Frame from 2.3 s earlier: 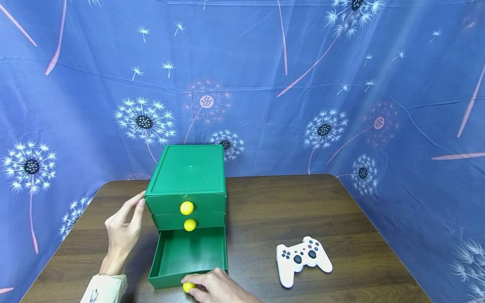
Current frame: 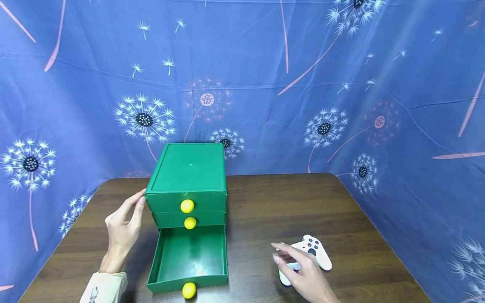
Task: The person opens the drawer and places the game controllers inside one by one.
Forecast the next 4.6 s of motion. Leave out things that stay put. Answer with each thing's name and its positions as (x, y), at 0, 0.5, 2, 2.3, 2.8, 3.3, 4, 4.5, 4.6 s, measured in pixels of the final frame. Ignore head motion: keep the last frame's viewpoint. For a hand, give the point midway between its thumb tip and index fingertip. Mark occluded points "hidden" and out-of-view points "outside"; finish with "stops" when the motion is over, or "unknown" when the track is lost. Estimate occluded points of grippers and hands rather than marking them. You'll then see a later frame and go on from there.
white game controller: (305, 251) (305, 251) (305, 251) (303, 253) (303, 253) (301, 254) (294, 255) (286, 252) (284, 251)
right hand: (279, 256) (313, 248) (326, 255) (324, 255) (322, 253) (322, 256) (318, 260) (309, 258) (307, 257)

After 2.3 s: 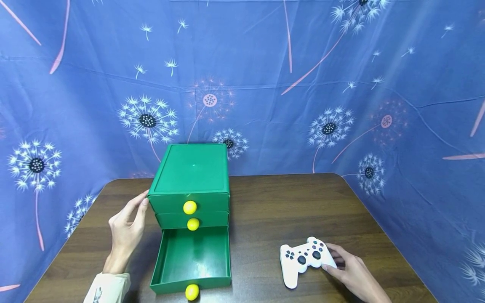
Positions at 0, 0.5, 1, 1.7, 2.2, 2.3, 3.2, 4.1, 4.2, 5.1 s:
white game controller: (307, 256) (307, 256) (305, 256) (298, 258) (290, 254) (288, 253) (268, 246) (242, 244) (237, 244) (219, 245)
right hand: (329, 258) (327, 256) (327, 259) (323, 263) (314, 260) (312, 260) (293, 252) (266, 250) (263, 250) (245, 250)

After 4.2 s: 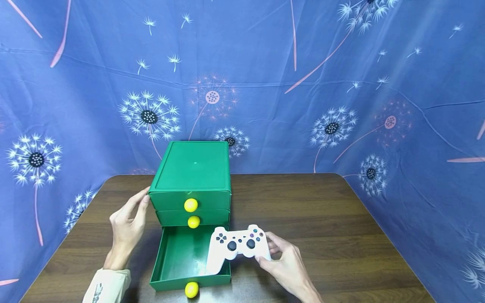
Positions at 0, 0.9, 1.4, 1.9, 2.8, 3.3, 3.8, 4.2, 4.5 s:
white game controller: (239, 243) (221, 244) (212, 244) (207, 244) (206, 248) (203, 250) (202, 252) (203, 256) (205, 248)
right hand: (264, 249) (246, 249) (238, 250) (231, 248) (223, 251) (220, 251) (220, 253) (220, 253) (216, 259)

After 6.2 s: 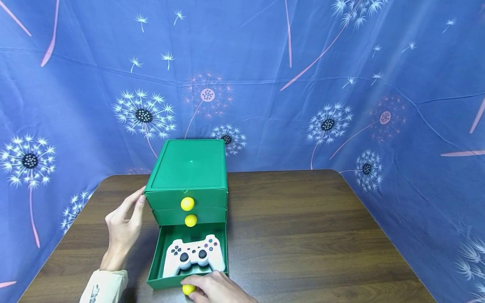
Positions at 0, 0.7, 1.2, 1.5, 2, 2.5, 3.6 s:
green drawer with yellow knob: (186, 274) (185, 265) (186, 261) (184, 254) (185, 243) (186, 236) hidden
right hand: (187, 294) (188, 282) (189, 274) (190, 266) (190, 255) (191, 246) unknown

